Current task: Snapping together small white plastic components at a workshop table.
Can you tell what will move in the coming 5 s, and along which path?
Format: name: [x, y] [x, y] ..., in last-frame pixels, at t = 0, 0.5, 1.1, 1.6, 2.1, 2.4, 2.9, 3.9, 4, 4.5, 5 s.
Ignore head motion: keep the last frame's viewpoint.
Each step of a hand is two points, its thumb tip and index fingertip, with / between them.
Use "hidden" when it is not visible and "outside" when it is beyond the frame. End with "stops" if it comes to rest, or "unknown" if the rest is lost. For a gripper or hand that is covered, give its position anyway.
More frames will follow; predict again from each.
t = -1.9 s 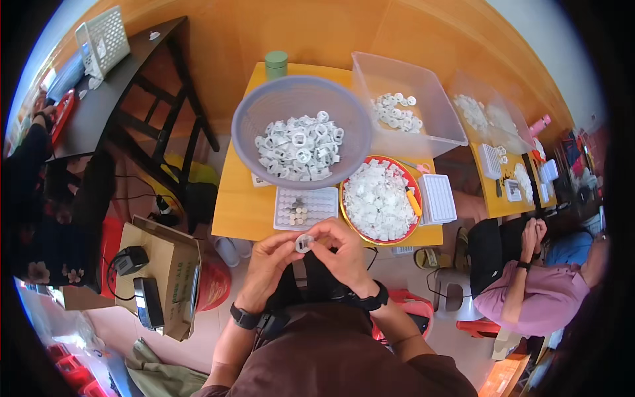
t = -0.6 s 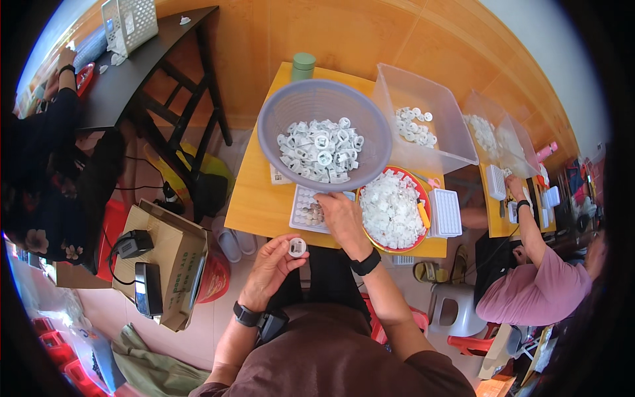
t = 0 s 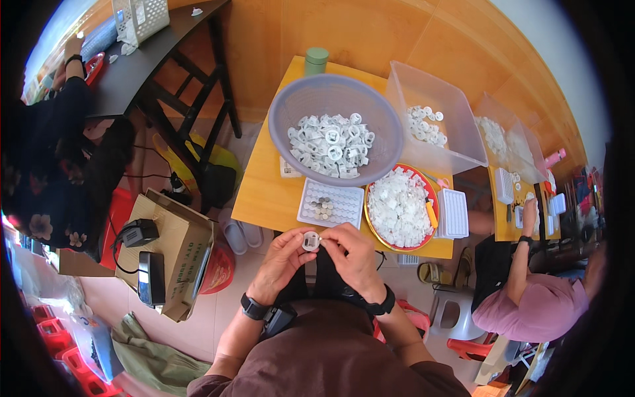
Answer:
round white plastic light housing: [311, 241] [317, 244] [317, 242] [313, 245] [313, 244] [312, 243] [317, 245] [318, 242] [319, 242] [325, 247] [327, 246]
silver button cell battery: hidden hidden hidden hidden [327, 205] [319, 236] [318, 244] [320, 242] hidden hidden hidden
right hand: [326, 241]/[327, 235] [327, 247]/[326, 242] [331, 253]/[328, 243] [342, 218]/[341, 213] [333, 206]/[335, 204] [325, 238]/[327, 234] [326, 247]/[326, 241] [326, 246]/[327, 240] [327, 244]/[328, 239] [329, 245]/[332, 241] [328, 246]/[334, 235]

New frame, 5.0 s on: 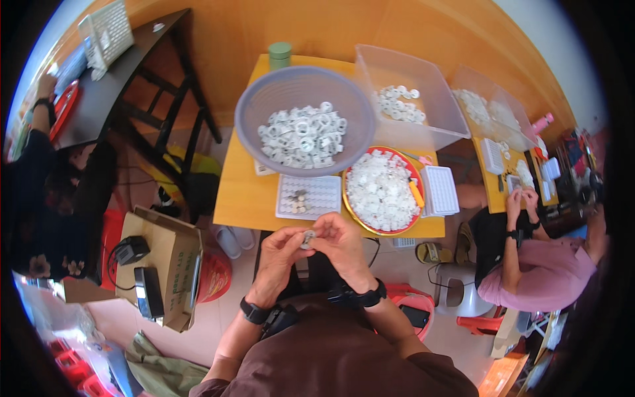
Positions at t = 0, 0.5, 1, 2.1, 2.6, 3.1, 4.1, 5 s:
round white plastic light housing: [308, 239] [299, 238] [286, 239] [330, 254] [329, 253] [322, 245] [324, 245] [329, 240]
small white plastic cover: hidden hidden [390, 199] [345, 243] [338, 238] [326, 242] hidden hidden
left hand: [300, 234]/[307, 230] [287, 233]/[295, 229] [272, 233]/[281, 229] [320, 242]/[337, 243] [321, 243]/[334, 241] [312, 238]/[323, 231] [318, 239]/[326, 233] [324, 239]/[329, 231]
right hand: [308, 240]/[313, 228] [362, 214]/[361, 210] [391, 204]/[395, 198] [344, 250]/[348, 239] [342, 242]/[338, 234] [335, 245]/[334, 240] [333, 244]/[334, 243] [333, 240]/[335, 233]

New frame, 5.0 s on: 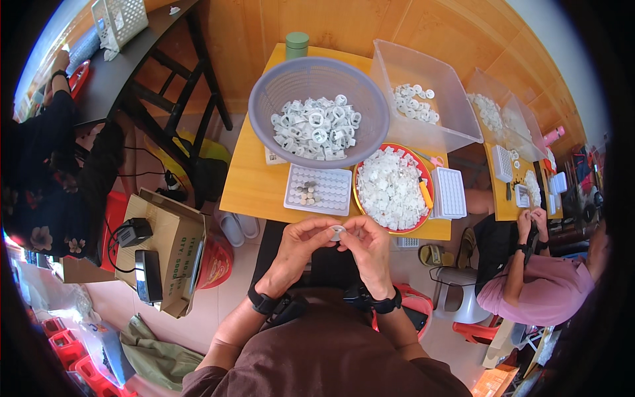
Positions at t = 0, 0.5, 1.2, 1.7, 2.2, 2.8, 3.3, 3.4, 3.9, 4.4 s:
round white plastic light housing: [336, 233] [328, 233] stops
left hand: [332, 233]/[338, 225] [329, 233]/[332, 224] [327, 235]/[330, 225] [323, 227]/[324, 221] [325, 230]/[326, 224] [323, 227]/[323, 225] [325, 236]/[326, 217] [324, 237]/[326, 218] [325, 240]/[325, 223] [325, 236]/[325, 216]
right hand: [341, 234]/[343, 227] [333, 233]/[337, 230] [332, 232]/[337, 230] [329, 231]/[332, 224] [331, 231]/[332, 224] [329, 226]/[329, 223] [336, 230]/[335, 222] stops

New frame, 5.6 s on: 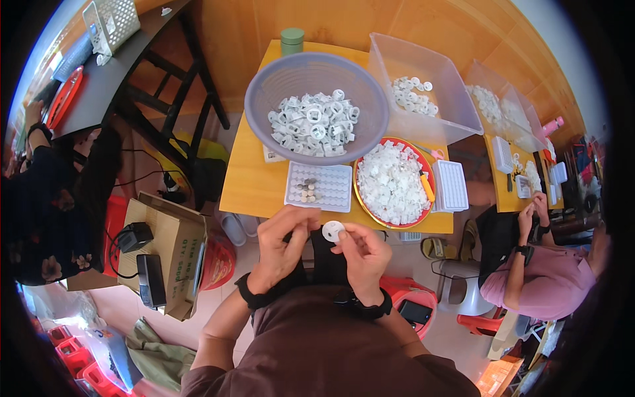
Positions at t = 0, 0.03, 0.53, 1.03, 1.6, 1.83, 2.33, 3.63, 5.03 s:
left hand: [314, 228]/[320, 215] [312, 226]/[317, 213] [322, 237]/[325, 216] [318, 242]/[325, 227] [320, 241]/[330, 225] [320, 244]/[329, 227] [327, 245]/[328, 229] [299, 234]/[303, 219] [315, 254]/[329, 236]
right hand: [339, 235]/[342, 226] [341, 232]/[342, 225] [340, 236]/[343, 228] [338, 247]/[343, 242] [342, 246]/[346, 239] [342, 247]/[347, 241] [341, 244]/[348, 236] [386, 176]/[389, 176] [333, 170]/[334, 165]

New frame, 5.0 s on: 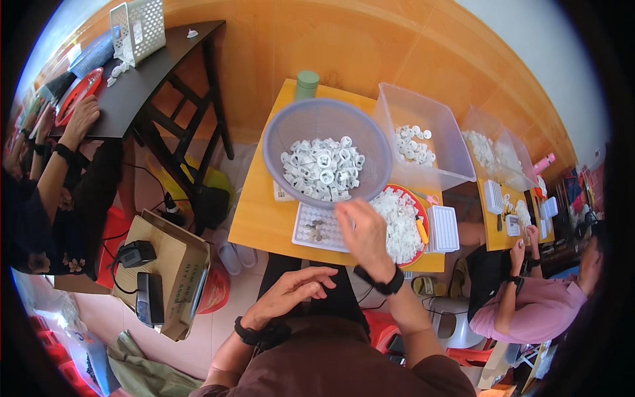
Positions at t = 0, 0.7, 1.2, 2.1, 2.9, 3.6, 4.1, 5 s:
round white plastic light housing: hidden [332, 170] [314, 276] [301, 258] [308, 259] [303, 260] [295, 257] [307, 261]
silver button cell battery: hidden hidden hidden [320, 237] [308, 258] [303, 260] [295, 257] hidden
silver button cell battery: hidden hidden hidden hidden hidden hidden [318, 235] [310, 260]
left hand: [321, 288]/[333, 272] [308, 282]/[316, 268] [306, 269]/[314, 258] [289, 253]/[300, 247] [300, 258]/[307, 249] [292, 257]/[302, 250] [283, 256]/[293, 248] [299, 260]/[306, 250]
right hand: [341, 213]/[342, 209] [337, 174]/[330, 164] [320, 272]/[315, 265] [326, 239]/[327, 235] [316, 262]/[316, 257] [322, 261]/[321, 251] [323, 239]/[325, 236] [319, 264]/[319, 259]

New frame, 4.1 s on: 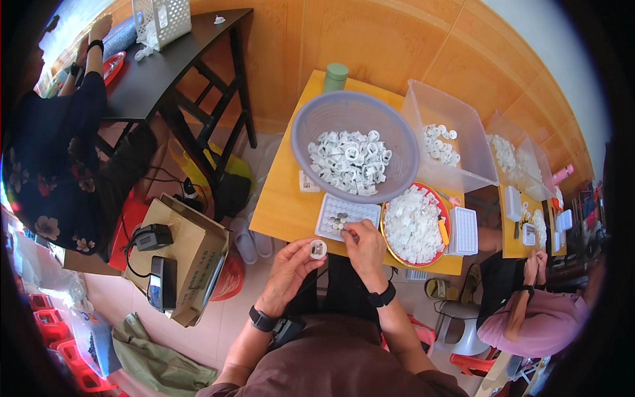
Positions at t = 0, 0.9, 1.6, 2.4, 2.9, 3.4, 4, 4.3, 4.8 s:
round white plastic light housing: [317, 249] [330, 254] [338, 256] [342, 264] [344, 263] [337, 261] [338, 264] stops
small white plastic cover: hidden hidden hidden hidden hidden [410, 216] [407, 224] [401, 231] [347, 263]
silver button cell battery: [341, 228] [333, 253] [338, 255] hidden hidden hidden hidden hidden hidden
left hand: [305, 247]/[316, 239] [322, 252]/[329, 243] [329, 254]/[336, 246] [336, 261]/[342, 254] [337, 260]/[343, 253] [329, 257]/[337, 250] [330, 260]/[338, 253] stops
right hand: [346, 233]/[348, 230] [341, 258]/[343, 252] [344, 260]/[344, 253] [347, 262]/[351, 259] [344, 262]/[350, 257] [407, 224]/[410, 216] [408, 228]/[409, 221] [404, 236]/[400, 226] [354, 266]/[353, 259]

